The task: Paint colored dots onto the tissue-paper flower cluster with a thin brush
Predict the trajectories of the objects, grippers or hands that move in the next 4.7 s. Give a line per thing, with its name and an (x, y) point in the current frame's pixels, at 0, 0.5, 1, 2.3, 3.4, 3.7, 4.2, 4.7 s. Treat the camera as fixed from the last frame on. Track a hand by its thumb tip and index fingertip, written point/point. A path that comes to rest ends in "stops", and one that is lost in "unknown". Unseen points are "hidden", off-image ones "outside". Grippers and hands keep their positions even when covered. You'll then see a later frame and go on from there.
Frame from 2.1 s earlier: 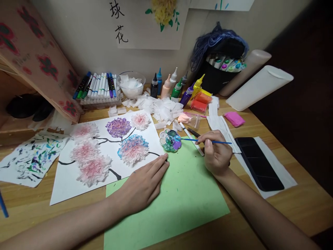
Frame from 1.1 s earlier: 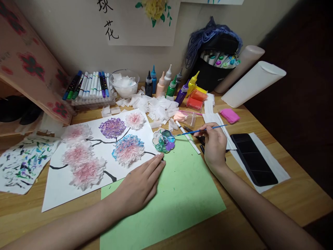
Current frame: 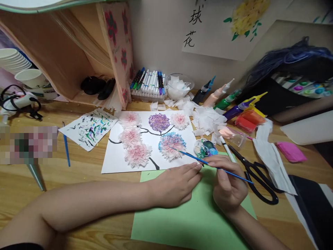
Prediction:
thin blue paintbrush: (214, 166) (209, 162) (207, 161) (260, 157) (259, 158) (260, 157) (263, 155) (260, 156)
left hand: (194, 190)/(202, 175) (194, 190)/(202, 175) (194, 190)/(202, 175) (196, 176)/(202, 162) (203, 172)/(206, 153) (205, 172)/(207, 152) (205, 172)/(209, 152) (204, 172)/(206, 152)
right hand: (218, 168)/(209, 166) (213, 164)/(207, 163) (213, 164)/(207, 163) (274, 157)/(259, 156) (270, 157)/(254, 157) (272, 155)/(257, 156) (277, 153)/(264, 155) (276, 155)/(263, 157)

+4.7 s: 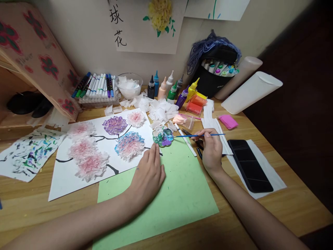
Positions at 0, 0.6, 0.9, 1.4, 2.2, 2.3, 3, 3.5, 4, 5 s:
thin blue paintbrush: (198, 135) (197, 135) (198, 134) (200, 132) (201, 134) (200, 134) (201, 133) (194, 136) (197, 133) (161, 125)
left hand: (161, 163)/(160, 145) (162, 163)/(159, 146) (162, 163)/(159, 146) (162, 162)/(159, 145) (162, 163)/(159, 145) (163, 163)/(159, 145) (163, 163)/(160, 146) (163, 163)/(162, 146) (163, 163)/(162, 147) (155, 188)/(159, 167)
right hand: (206, 131)/(200, 135) (204, 132)/(198, 135) (204, 130)/(199, 133) (210, 129)/(206, 132) (210, 130)/(203, 134) (207, 131)/(201, 134) (209, 130)/(201, 133) (199, 133)/(190, 139) (204, 129)/(195, 133) (169, 110)/(161, 123)

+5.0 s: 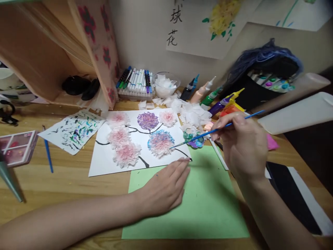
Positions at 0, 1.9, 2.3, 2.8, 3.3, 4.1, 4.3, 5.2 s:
thin blue paintbrush: (217, 129) (180, 136) (179, 136) (183, 134) (209, 123) (207, 120) (210, 118) (206, 122)
left hand: (184, 189)/(190, 170) (182, 189)/(186, 167) (183, 189)/(186, 167) (183, 190)/(186, 167) (179, 188)/(186, 168) (177, 184)/(187, 168) (177, 183)/(187, 167) (180, 189)/(186, 169)
right hand: (235, 116)/(219, 127) (181, 131)/(174, 141) (179, 132)/(172, 141) (181, 130)/(173, 141) (228, 106)/(211, 122) (201, 113)/(206, 125) (204, 111)/(210, 124) (209, 109)/(198, 125)

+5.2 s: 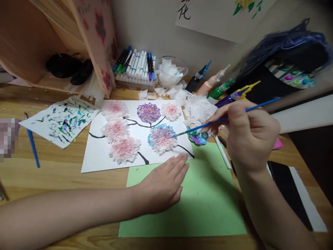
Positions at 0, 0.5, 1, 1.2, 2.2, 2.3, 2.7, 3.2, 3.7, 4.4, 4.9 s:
thin blue paintbrush: (225, 118) (197, 129) (196, 129) (198, 128) (196, 128) (201, 126) (198, 127) (248, 109) (223, 116) (227, 114) (227, 119)
right hand: (231, 103)/(212, 122) (198, 120)/(188, 136) (198, 121)/(187, 134) (199, 121)/(188, 134) (197, 122)/(186, 134) (200, 119)/(190, 133) (198, 121)/(187, 134) (239, 102)/(229, 119) (215, 109)/(220, 125) (222, 105)/(226, 122) (229, 110)/(208, 130)

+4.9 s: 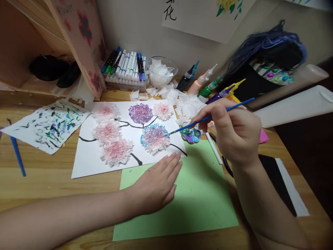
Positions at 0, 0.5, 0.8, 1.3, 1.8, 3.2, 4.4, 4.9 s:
thin blue paintbrush: (211, 117) (189, 125) (192, 125) (189, 128) (190, 128) (219, 119) (224, 111) (207, 117)
right hand: (212, 108)/(195, 128) (187, 121)/(179, 135) (190, 120)/(183, 134) (187, 124)/(177, 136) (188, 123)/(180, 135) (211, 113)/(216, 128) (214, 109)/(220, 125) (206, 111)/(194, 122)

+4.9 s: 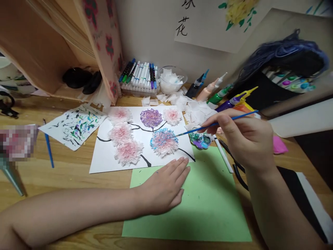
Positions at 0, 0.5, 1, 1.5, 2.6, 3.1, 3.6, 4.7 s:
thin blue paintbrush: (216, 124) (196, 132) (202, 132) (197, 137) (229, 123) (226, 121) (247, 116) (200, 131)
left hand: (183, 191)/(189, 169) (184, 191)/(189, 170) (184, 190)/(189, 169) (184, 190)/(189, 169) (179, 186)/(189, 169) (179, 186)/(190, 169) (181, 189)/(189, 169) (183, 190)/(189, 169)
right hand: (216, 118)/(203, 128) (198, 126)/(191, 137) (199, 126)/(190, 137) (195, 133)/(187, 142) (221, 118)/(225, 132) (217, 114)/(224, 130) (243, 108)/(227, 126) (196, 128)/(189, 138)

